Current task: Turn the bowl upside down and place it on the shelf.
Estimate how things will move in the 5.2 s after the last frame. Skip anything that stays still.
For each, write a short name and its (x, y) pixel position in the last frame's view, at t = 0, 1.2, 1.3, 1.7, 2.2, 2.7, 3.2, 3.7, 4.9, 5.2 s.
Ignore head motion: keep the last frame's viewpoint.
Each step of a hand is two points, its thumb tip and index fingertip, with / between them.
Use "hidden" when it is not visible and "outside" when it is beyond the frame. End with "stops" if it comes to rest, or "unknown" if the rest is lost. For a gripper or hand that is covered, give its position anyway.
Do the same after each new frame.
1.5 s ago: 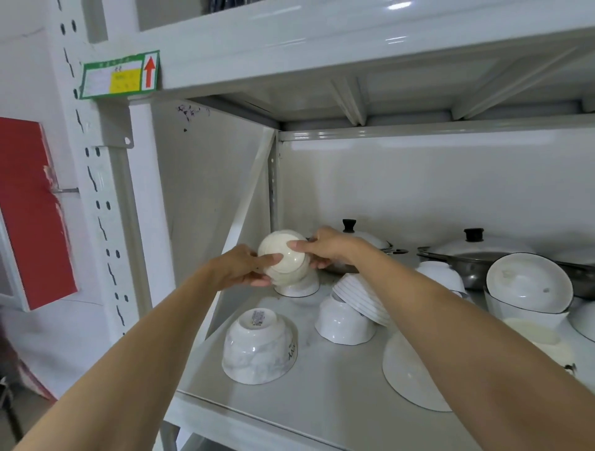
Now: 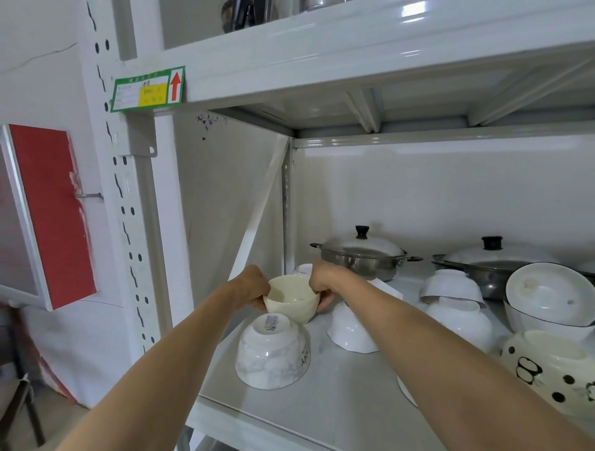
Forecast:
small white bowl with blue flower: (304, 270) (315, 266) (314, 267) (302, 256) (313, 239) (324, 254) (319, 267) (322, 273) (312, 268) (312, 268)
ribbed white bowl: (387, 290) (387, 290) (387, 290) (387, 290) (387, 290) (387, 290) (387, 290) (387, 290) (384, 303) (392, 290)
left hand: (261, 295)/(270, 297) (303, 266)/(291, 276) (302, 266)/(290, 277) (297, 253)/(289, 261) (311, 259)/(299, 227) (306, 260)/(311, 239) (303, 270)/(303, 273) (302, 278)/(300, 278) (380, 277)/(356, 288) (391, 260)/(357, 276)
right hand: (322, 288)/(309, 282) (319, 269)/(328, 275) (317, 271)/(324, 275) (309, 258)/(317, 262) (336, 228)/(331, 241) (338, 248)/(335, 254) (338, 272)/(337, 270) (340, 274)/(346, 277) (387, 297)/(400, 314) (385, 272)/(392, 288)

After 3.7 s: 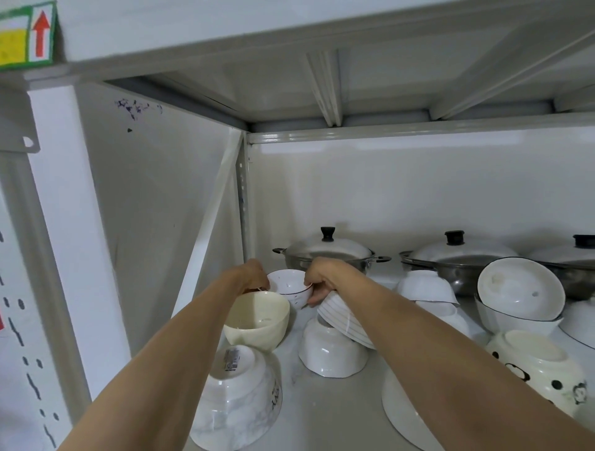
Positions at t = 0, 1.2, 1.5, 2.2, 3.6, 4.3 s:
small white bowl with blue flower: (289, 288) (312, 295) stops
ribbed white bowl: (343, 319) (351, 317) (358, 303) (359, 266) (369, 299) (369, 299)
left hand: (266, 292)/(263, 291) (353, 286)/(327, 300) (364, 266)/(328, 288) (355, 287)/(337, 244) (321, 278)/(313, 285) (334, 314)/(309, 331)
right hand: (308, 283)/(315, 286) (361, 306)/(375, 322) (358, 279)/(366, 296) (368, 246)/(362, 260) (373, 264)/(368, 262) (336, 309)/(359, 335)

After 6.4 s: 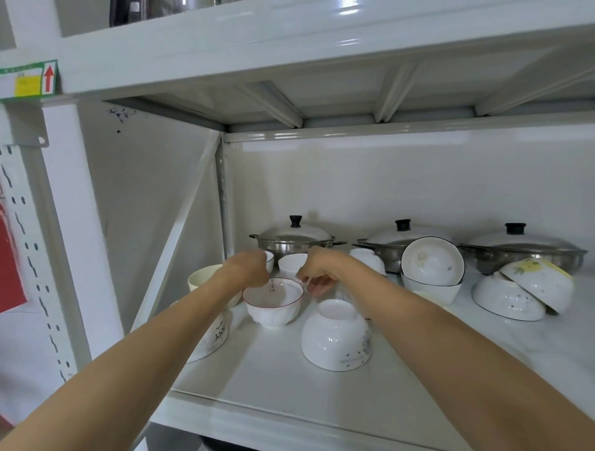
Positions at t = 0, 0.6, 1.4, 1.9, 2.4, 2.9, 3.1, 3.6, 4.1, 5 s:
white bowl with red characters: (368, 261) (360, 263) (351, 245) (348, 227) (350, 243) (345, 255) (345, 257) (346, 259) (349, 267) (351, 263)
left hand: (260, 272)/(259, 276) (348, 249)/(353, 254) (347, 225)/(339, 240) (349, 240)/(337, 212) (331, 248)/(329, 227) (321, 252)/(326, 250) (318, 250)/(326, 250) (319, 250)/(327, 253) (324, 260)/(329, 264) (333, 260)/(335, 268)
right hand: (300, 278)/(308, 285) (368, 246)/(367, 248) (362, 220)/(363, 234) (370, 208)/(360, 221) (368, 233)/(362, 237) (362, 253)/(359, 254) (363, 253)/(360, 255) (367, 257)/(367, 259) (368, 260)/(365, 258) (381, 259)/(379, 269)

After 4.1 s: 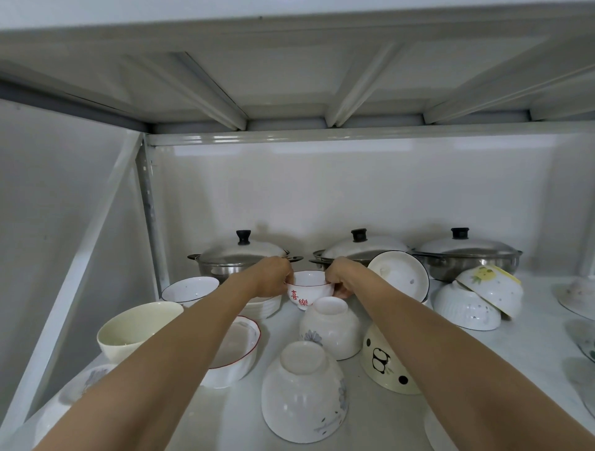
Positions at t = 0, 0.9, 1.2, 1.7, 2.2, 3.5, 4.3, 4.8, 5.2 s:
dark-rimmed bowl with blue flower: (330, 326) (330, 326) (330, 327) (327, 327) (323, 311) (322, 323) (343, 325) stops
left hand: (281, 284)/(287, 287) (293, 286)/(295, 294) (296, 315)/(296, 331) (301, 315)/(300, 319) (316, 289)/(299, 303) (297, 334)/(297, 327) (358, 266)/(353, 258) (362, 279)/(364, 278) (361, 275)/(363, 278)
right hand: (330, 279)/(325, 277) (346, 280)/(345, 292) (345, 296)/(351, 313) (334, 292)/(348, 302) (334, 274)/(338, 290) (345, 315)/(332, 306) (421, 252)/(421, 254) (420, 272)/(415, 268) (410, 265)/(417, 270)

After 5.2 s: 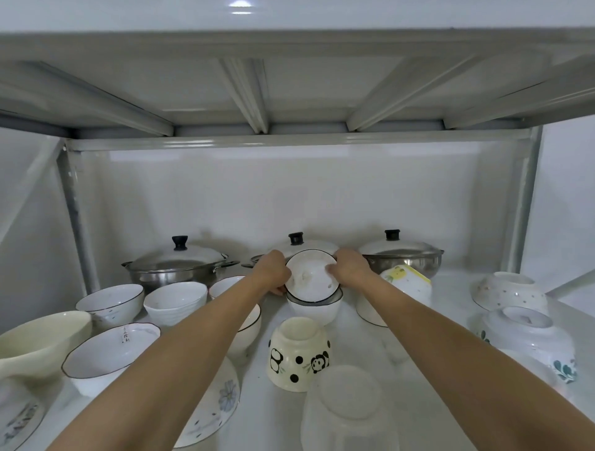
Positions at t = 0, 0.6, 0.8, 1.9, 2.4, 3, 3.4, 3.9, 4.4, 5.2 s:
white bowl with yellow pattern: (407, 285) (407, 285) (407, 285) (410, 288) (426, 278) (455, 279) (453, 295) (452, 289) stops
speckled black-rimmed bowl: (370, 312) (370, 312) (370, 312) (370, 312) (370, 312) (370, 312) (370, 312) (370, 312) (384, 307) (384, 269)
left hand: (281, 278)/(285, 281) (281, 277)/(286, 282) (292, 267)/(289, 268) (391, 272)/(389, 284) (415, 260)/(409, 262) (450, 282)/(448, 272) (446, 294)/(451, 291) (389, 257)/(388, 260) (379, 295)/(375, 301) (405, 272)/(362, 260)
right hand: (331, 267)/(336, 271) (338, 281)/(341, 280) (335, 272)/(342, 277) (410, 259)/(419, 287) (432, 253)/(428, 277) (452, 247)/(455, 274) (464, 291)/(465, 297) (464, 260)/(459, 256) (411, 291)/(413, 294) (413, 243)/(403, 265)

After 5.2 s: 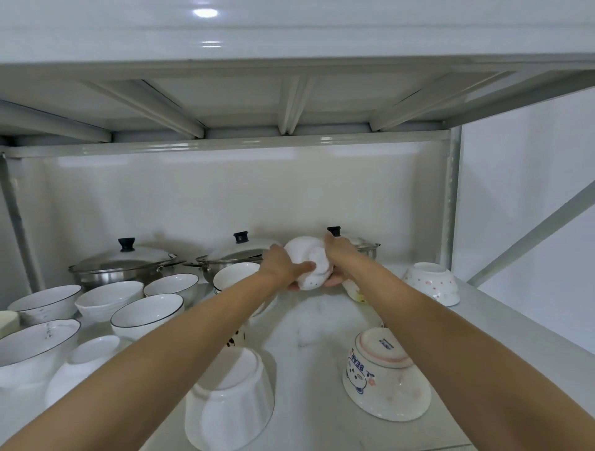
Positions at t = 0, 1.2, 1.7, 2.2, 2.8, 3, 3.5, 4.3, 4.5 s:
speckled black-rimmed bowl: (308, 262) (306, 293) (314, 290) stops
white bowl with pastel dots: (431, 283) (431, 283) (431, 283) (433, 284) (435, 285) (433, 286) (434, 263) (433, 265) (437, 273)
left hand: (318, 263)/(286, 254) (290, 308)/(294, 298) (295, 271)/(296, 280) (379, 254)/(381, 260) (428, 267)/(420, 281) (426, 276)/(416, 284) (431, 258)/(401, 245) (410, 268)/(406, 249) (407, 263)/(413, 265)
right hand: (328, 237)/(322, 258) (324, 298)/(325, 306) (330, 266)/(331, 267) (401, 248)/(401, 250) (445, 268)/(445, 278) (440, 264)/(445, 280) (457, 243)/(447, 254) (453, 266)/(456, 267) (458, 269)/(458, 269)

